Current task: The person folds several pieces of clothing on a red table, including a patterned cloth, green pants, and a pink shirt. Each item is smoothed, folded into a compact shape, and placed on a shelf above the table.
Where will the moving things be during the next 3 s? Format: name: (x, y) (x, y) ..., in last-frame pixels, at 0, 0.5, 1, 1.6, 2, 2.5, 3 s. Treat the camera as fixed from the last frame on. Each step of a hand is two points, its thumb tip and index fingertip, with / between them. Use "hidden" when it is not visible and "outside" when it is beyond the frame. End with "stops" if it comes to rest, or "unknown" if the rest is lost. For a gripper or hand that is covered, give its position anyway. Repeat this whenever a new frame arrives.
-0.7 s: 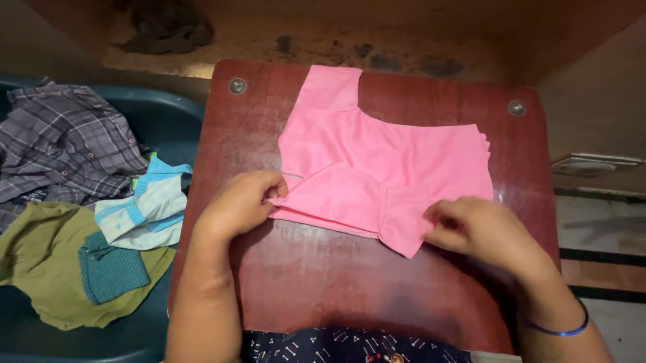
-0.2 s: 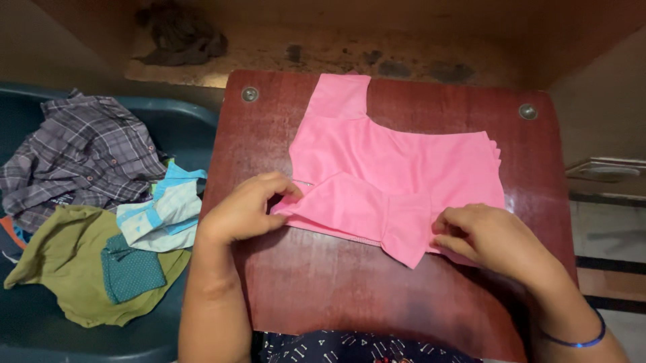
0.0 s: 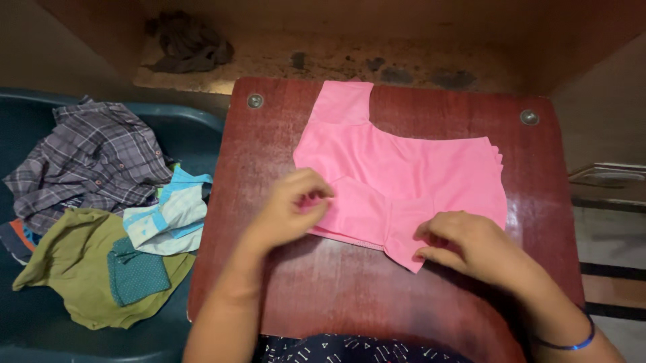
pink blouse: (396, 186) (384, 196) stops
left hand: (324, 208)/(327, 200) (339, 221)/(337, 210) (339, 205)/(336, 194) (310, 177)/(301, 145) (312, 177)/(302, 144) (334, 223)/(320, 212) (328, 228)/(326, 208)
right hand: (421, 255)/(419, 234) (432, 242)/(426, 230) (458, 215)/(455, 198) (466, 177)/(477, 148) (474, 169)/(482, 153) (465, 237)/(457, 219) (473, 242)/(465, 229)

